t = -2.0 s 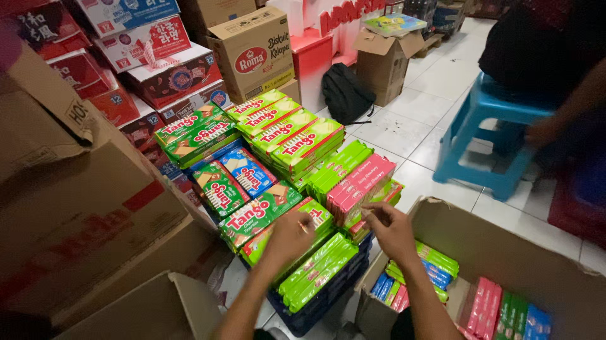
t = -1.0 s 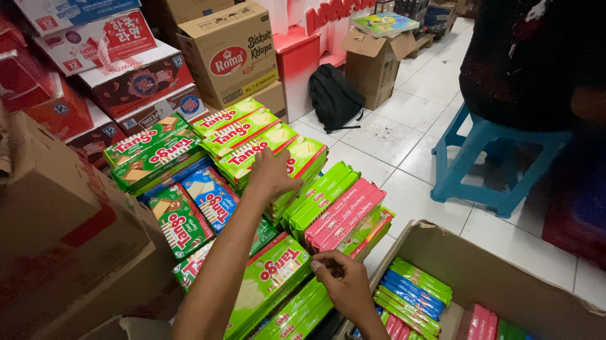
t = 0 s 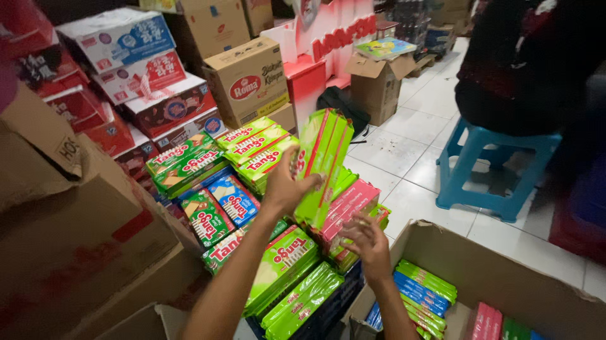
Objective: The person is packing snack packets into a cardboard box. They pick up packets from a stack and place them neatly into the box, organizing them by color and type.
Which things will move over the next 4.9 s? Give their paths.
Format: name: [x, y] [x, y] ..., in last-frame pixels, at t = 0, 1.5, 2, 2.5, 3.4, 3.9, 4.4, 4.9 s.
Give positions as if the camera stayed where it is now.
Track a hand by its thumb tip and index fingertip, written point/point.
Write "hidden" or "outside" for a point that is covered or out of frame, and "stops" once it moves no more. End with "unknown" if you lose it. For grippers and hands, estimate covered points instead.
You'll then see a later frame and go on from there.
lime green Tango wafer bundle: [320, 165] [483, 316] [471, 311] [468, 315] stops
left hand: [320, 177]/[301, 149] [392, 314]/[383, 285] [394, 309]/[381, 287] [391, 313]/[381, 288] [391, 308]/[380, 284] [382, 310]/[373, 289] [367, 339]/[374, 326] [288, 295]/[270, 254]
right hand: [354, 230]/[353, 216] [468, 312]/[501, 314] [456, 308]/[476, 301] [453, 311]/[472, 305] [443, 313]/[460, 309] [433, 329]/[441, 329] [386, 282]/[391, 256] [328, 263]/[332, 264]

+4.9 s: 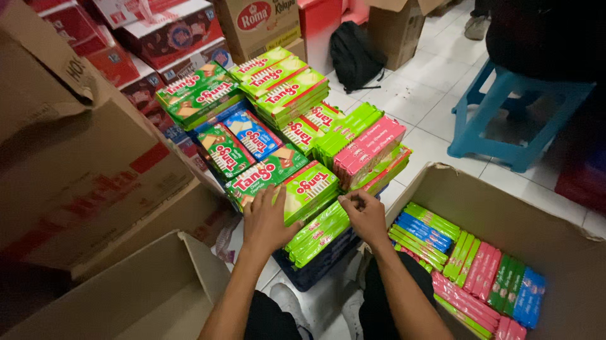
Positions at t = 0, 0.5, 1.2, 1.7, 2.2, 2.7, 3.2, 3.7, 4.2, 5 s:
lime green Tango wafer bundle: [301, 195] [302, 197] [362, 198] [491, 230] [439, 231] [412, 214] [411, 211] [409, 212] [411, 209] [407, 206]
left hand: [301, 225]/[284, 187] [308, 220]/[288, 184] [359, 222]/[340, 188] [370, 234]/[370, 217] [373, 242]/[377, 222] [372, 240]/[375, 221] [370, 241]/[373, 222] stops
right hand: [341, 199]/[344, 199] [339, 196]/[343, 197] [364, 225]/[391, 195] [491, 231]/[510, 230] [438, 228]/[454, 235] [412, 211]/[419, 212] [407, 205]/[421, 207] [401, 211]/[419, 217] [406, 212]/[420, 220] [397, 206]/[421, 208]

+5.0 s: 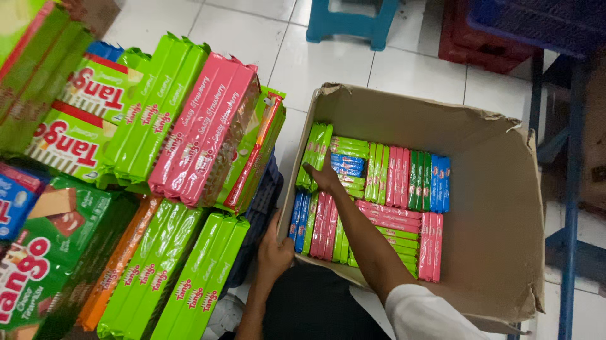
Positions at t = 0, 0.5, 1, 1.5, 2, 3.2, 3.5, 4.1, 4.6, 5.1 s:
pink Tango wafer bundle: [205, 128] [205, 128] [205, 128] [213, 109] [212, 127] [360, 169] [346, 149] [338, 144] stops
left hand: [285, 241]/[281, 210] [279, 233]/[276, 206] [285, 240]/[283, 234] [232, 146]/[200, 119] [226, 151]/[178, 107] [304, 220]/[290, 189] [305, 216]/[291, 185] [301, 214]/[289, 183] [297, 217]/[285, 185] [298, 215]/[296, 200]
right hand: [304, 162]/[330, 147] [306, 160]/[316, 144] [299, 165]/[306, 145] [275, 170]/[279, 167] [268, 177]/[271, 171] [344, 168]/[372, 144] [336, 149]/[358, 135] [313, 148]/[337, 133] [324, 143]/[338, 128] [278, 130]/[279, 121]

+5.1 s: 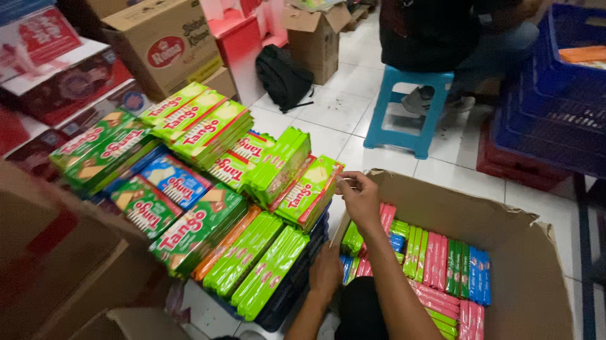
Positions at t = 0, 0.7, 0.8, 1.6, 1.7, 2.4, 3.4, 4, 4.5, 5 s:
lime green Tango wafer bundle: [279, 165] [281, 154] [280, 154] [315, 163] [337, 169] [424, 227] [399, 219] [396, 224] stops
left hand: [338, 260]/[338, 249] [280, 172]/[262, 147] [280, 173]/[262, 149] [313, 176]/[290, 145] [331, 181]/[308, 154] [348, 249]/[339, 225] [347, 251]/[342, 219] [340, 250]/[340, 218] [343, 254]/[343, 251] [193, 195]/[187, 181]
right hand: [337, 179]/[338, 175] [315, 208]/[317, 207] [314, 209]/[316, 208] [332, 186]/[332, 173] [357, 177]/[345, 163] [420, 225]/[437, 224] [382, 220]/[399, 217] [377, 220]/[391, 218] [322, 165]/[329, 152] [259, 200]/[261, 192]

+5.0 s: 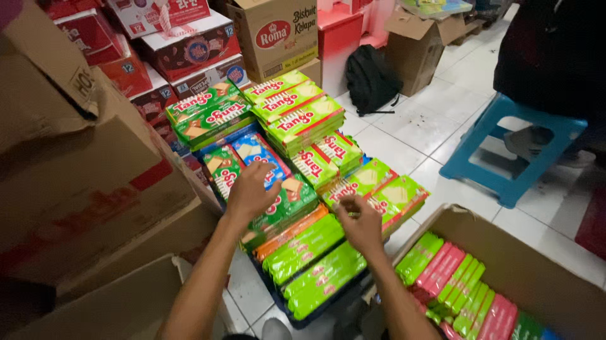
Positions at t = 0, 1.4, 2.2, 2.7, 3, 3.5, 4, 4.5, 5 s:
lime green Tango wafer bundle: [306, 123] [321, 129] [475, 226] [493, 312] [430, 306] [417, 294] [418, 293] [421, 292] [424, 293]
left hand: [278, 183]/[275, 168] [325, 141]/[311, 112] [473, 250]/[454, 204] [390, 295]/[386, 277] [380, 308]/[387, 287] [380, 305]/[391, 283] stops
right hand: [337, 207]/[341, 199] [344, 200]/[345, 196] [470, 224]/[487, 217] [481, 313]/[505, 290] [435, 332]/[436, 294] [409, 300]/[406, 278] [406, 300]/[409, 276] [407, 296]/[412, 271] [404, 293]/[400, 271]

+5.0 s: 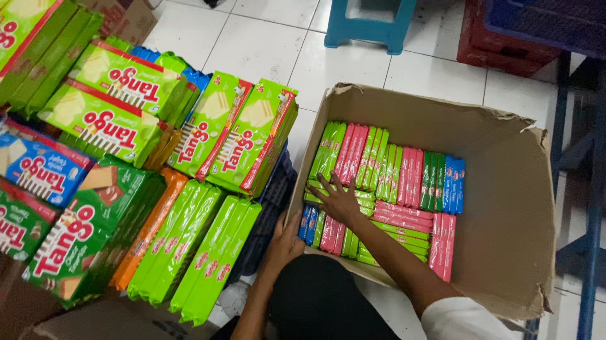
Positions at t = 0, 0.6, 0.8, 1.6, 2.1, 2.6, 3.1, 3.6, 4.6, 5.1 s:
lime green Tango wafer bundle: [337, 196] [326, 202] stops
dark green Tango wafer bundle: hidden hidden hidden [64, 250] [12, 269] [90, 306] [370, 183] [332, 221] [318, 214] [316, 231]
left hand: [301, 239]/[300, 209] [301, 244]/[302, 226] [252, 266]/[259, 244] [110, 264]/[52, 227] [72, 288]/[2, 233] outside/[26, 237] [238, 225]/[269, 204] [289, 236]/[299, 219] [290, 241]/[298, 221] [275, 240]/[291, 226]
right hand: [320, 206]/[308, 188] [285, 181]/[285, 176] [186, 190]/[191, 178] [157, 231]/[158, 213] [158, 228]/[160, 209] [141, 276]/[157, 191] [374, 201]/[381, 157] [348, 242]/[337, 209] [328, 228]/[317, 211] [314, 214]/[312, 202]

